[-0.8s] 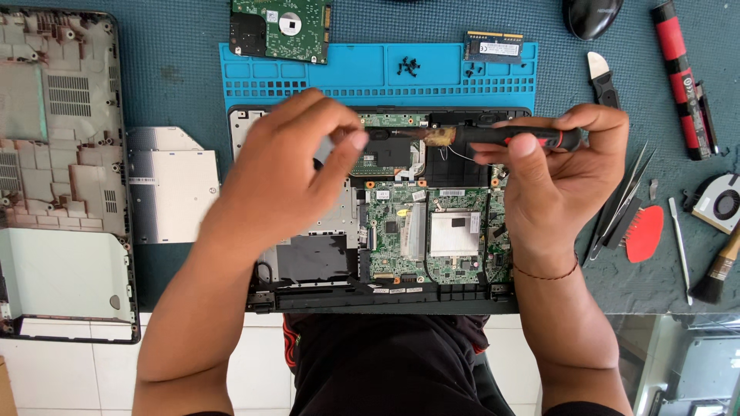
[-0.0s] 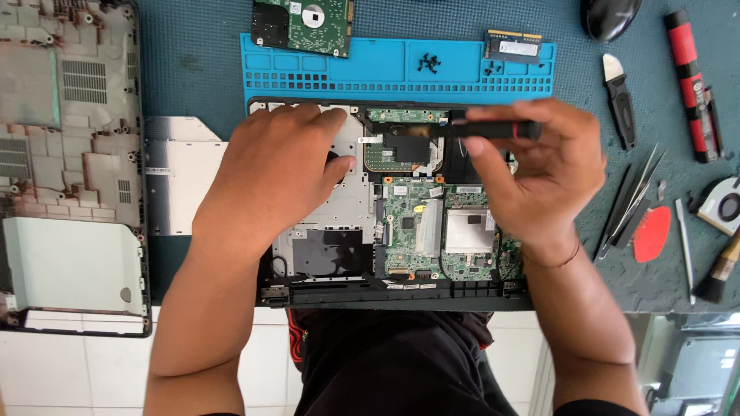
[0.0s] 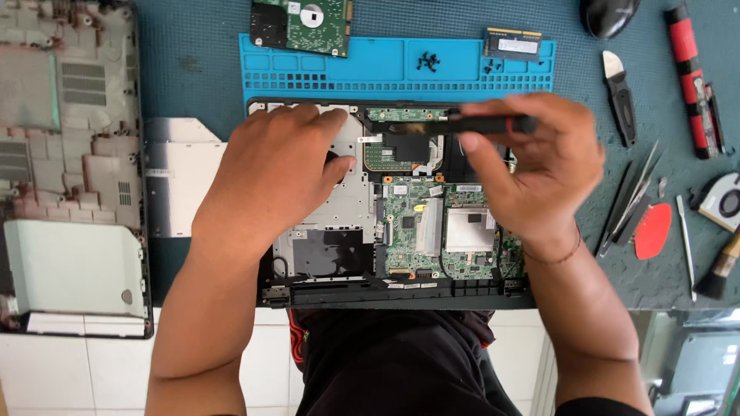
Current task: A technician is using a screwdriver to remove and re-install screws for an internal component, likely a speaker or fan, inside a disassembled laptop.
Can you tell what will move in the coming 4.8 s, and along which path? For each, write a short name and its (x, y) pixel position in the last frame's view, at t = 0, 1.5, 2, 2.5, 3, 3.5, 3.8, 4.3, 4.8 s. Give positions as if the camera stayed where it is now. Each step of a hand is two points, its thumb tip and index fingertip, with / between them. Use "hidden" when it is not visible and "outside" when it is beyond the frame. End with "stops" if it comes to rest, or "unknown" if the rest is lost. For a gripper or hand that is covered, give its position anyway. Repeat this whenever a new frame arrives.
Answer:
black and red screwdriver: (465, 125) (409, 92) (396, 88) (362, 104) (338, 102) (347, 105) (349, 106) (349, 100) (351, 97)
left hand: (345, 162)/(332, 137) (360, 185)/(346, 122) (356, 181)/(345, 125) (357, 178)/(347, 123) (357, 178)/(344, 132) (357, 179)/(347, 125) stops
right hand: (467, 131)/(513, 105) (414, 94)/(422, 50) (401, 90)/(413, 46) (367, 111)/(350, 68) (335, 106)/(308, 58) (356, 103)/(330, 69) (374, 94)/(331, 71) (359, 96)/(331, 56) (352, 96)/(333, 59)

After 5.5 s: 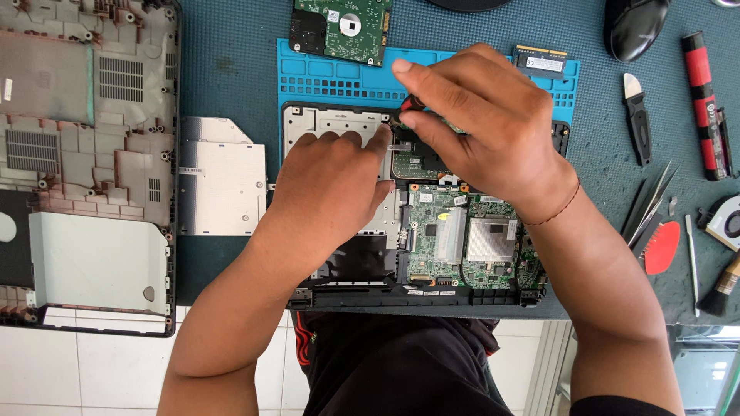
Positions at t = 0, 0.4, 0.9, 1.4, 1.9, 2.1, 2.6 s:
black and red screwdriver: (410, 105) (404, 114) (412, 112) (409, 112) (406, 116) (411, 115) (670, 114)
right hand: (402, 106)/(404, 71) (402, 119)/(397, 83) (407, 111)/(408, 80) (406, 115)/(406, 77) (410, 115)/(400, 80) (417, 110)/(409, 78) (690, 112)/(730, 59)

